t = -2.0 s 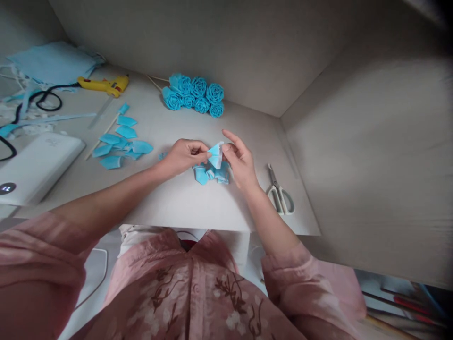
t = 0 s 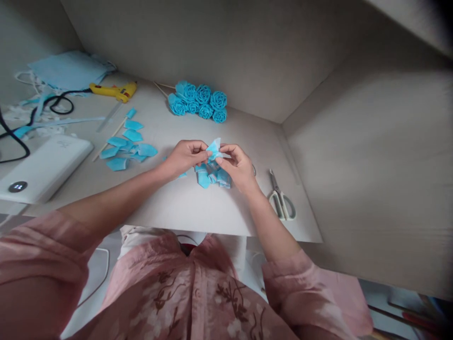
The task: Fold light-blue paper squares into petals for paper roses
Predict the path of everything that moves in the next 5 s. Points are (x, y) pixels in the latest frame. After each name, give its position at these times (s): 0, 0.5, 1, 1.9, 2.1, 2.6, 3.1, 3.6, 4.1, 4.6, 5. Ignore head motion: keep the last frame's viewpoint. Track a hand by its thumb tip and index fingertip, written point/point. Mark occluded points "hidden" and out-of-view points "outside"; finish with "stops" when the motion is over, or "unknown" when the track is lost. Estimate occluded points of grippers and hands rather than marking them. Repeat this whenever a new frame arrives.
light-blue paper petal: (214, 149) (216, 151) (216, 152) (215, 159) (215, 164) (216, 163) (217, 162) (215, 160) (215, 158) stops
left hand: (217, 155)/(207, 158) (218, 158)/(208, 161) (219, 160)/(209, 162) (217, 168)/(206, 169) (218, 170)/(209, 170) (218, 166)/(211, 167) (219, 165)/(211, 166) (218, 162)/(210, 164) (219, 161)/(211, 163) (215, 154)/(213, 161) (212, 152)/(211, 158)
right hand: (216, 159)/(217, 152) (216, 158)/(215, 143) (216, 159)/(214, 149) (214, 160)/(212, 154) (214, 160)/(214, 159) (221, 158)/(213, 158) (223, 160)/(211, 158) (224, 158)/(212, 152) (218, 157)/(217, 142) stops

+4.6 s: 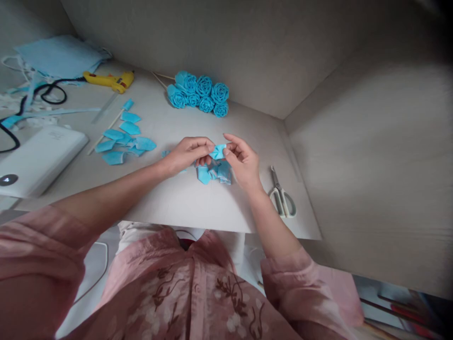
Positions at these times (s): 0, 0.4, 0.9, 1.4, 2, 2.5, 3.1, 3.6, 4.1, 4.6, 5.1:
small white tape strip: hidden hidden hidden hidden hidden hidden (273, 167) (276, 164) (224, 151) (222, 155) (220, 158)
left hand: (216, 149)/(214, 156) (213, 147)/(212, 153) (220, 156)/(213, 156) (217, 155)/(211, 156) (214, 150)/(210, 151) (214, 150)/(209, 152) (216, 151)/(210, 152) (218, 154)/(212, 155) (219, 159)/(212, 161) stops
right hand: (223, 149)/(222, 136) (221, 151)/(220, 138) (219, 152)/(219, 138) (225, 146)/(223, 134) (278, 171)/(276, 167) (277, 171)/(273, 170) (277, 170)/(273, 170) (280, 163)/(275, 163) (228, 153)/(222, 153) (224, 158)/(217, 157) (222, 159)/(216, 159)

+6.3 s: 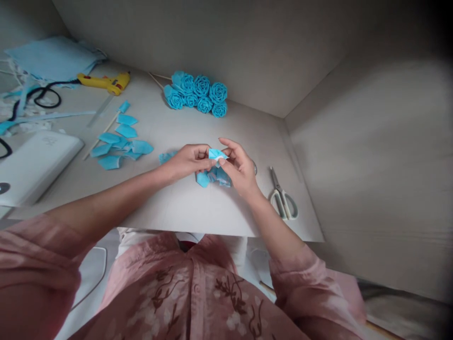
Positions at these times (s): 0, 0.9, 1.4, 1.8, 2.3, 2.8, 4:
left hand: (221, 165)/(211, 164) (220, 158)/(212, 161) (218, 151)/(211, 161) (219, 155)/(212, 162) (220, 158)/(214, 163) stops
right hand: (219, 159)/(218, 140) (223, 155)/(222, 139) (221, 157)/(221, 139) (229, 150)/(222, 140) (219, 160)/(217, 143) (283, 156)/(280, 150) (273, 158)/(270, 156)

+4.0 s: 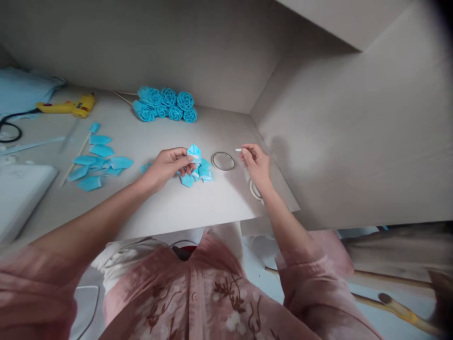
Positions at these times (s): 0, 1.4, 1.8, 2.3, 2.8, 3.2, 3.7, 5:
light-blue paper petal: (194, 154) (192, 154) (191, 156) (192, 152) (195, 153) (189, 149) (184, 142) (185, 141)
white-handled scissors: (254, 187) (254, 187) (254, 187) (254, 187) (254, 187) (254, 187) (255, 179) (264, 181)
small white tape strip: (239, 150) (196, 149) (195, 148) (194, 148) (198, 151) (192, 146) (187, 140) (188, 138)
left hand: (197, 158)/(193, 163) (193, 156)/(191, 165) (192, 154)/(192, 161) (191, 152)/(188, 159) (194, 156)/(192, 157) (190, 152)/(186, 155) (182, 146)/(179, 152) (184, 144)/(182, 155)
right hand: (244, 149)/(241, 148) (200, 154)/(195, 156) (198, 155)/(193, 155) (204, 145)/(198, 136) (194, 155)/(193, 140) (204, 144)/(200, 138) (245, 179)/(239, 172) (185, 146)/(188, 149)

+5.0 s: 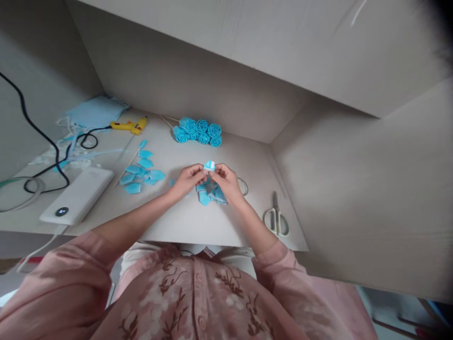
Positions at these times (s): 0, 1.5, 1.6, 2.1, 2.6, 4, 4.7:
light-blue paper petal: (210, 167) (205, 182) (205, 183) (204, 182) (203, 183) (210, 179) (211, 173)
left hand: (209, 171)/(205, 178) (208, 174)/(205, 178) (208, 175)/(206, 178) (207, 173)/(206, 177) (209, 174)/(206, 178) (211, 181)/(205, 183) (210, 175)/(205, 180)
right hand: (209, 172)/(211, 173) (212, 178)/(209, 180) (212, 178)/(209, 181) (214, 179)/(213, 179) (209, 180)/(210, 181) (214, 174)/(216, 165) (214, 175)/(215, 163)

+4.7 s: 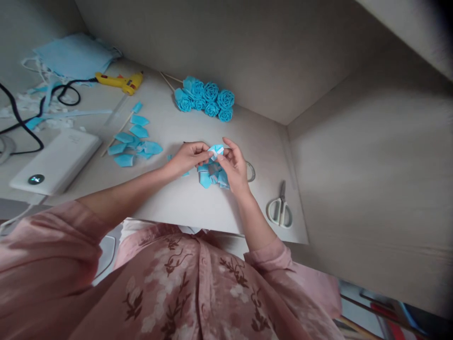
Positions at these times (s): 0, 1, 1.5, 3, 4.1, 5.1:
light-blue paper petal: (217, 151) (215, 152) (216, 155) (214, 165) (211, 163) (214, 149)
right hand: (220, 154)/(222, 139) (218, 155)/(220, 140) (212, 158)/(213, 145) (210, 159)/(211, 149) (213, 162)/(212, 147) (229, 149)/(224, 139)

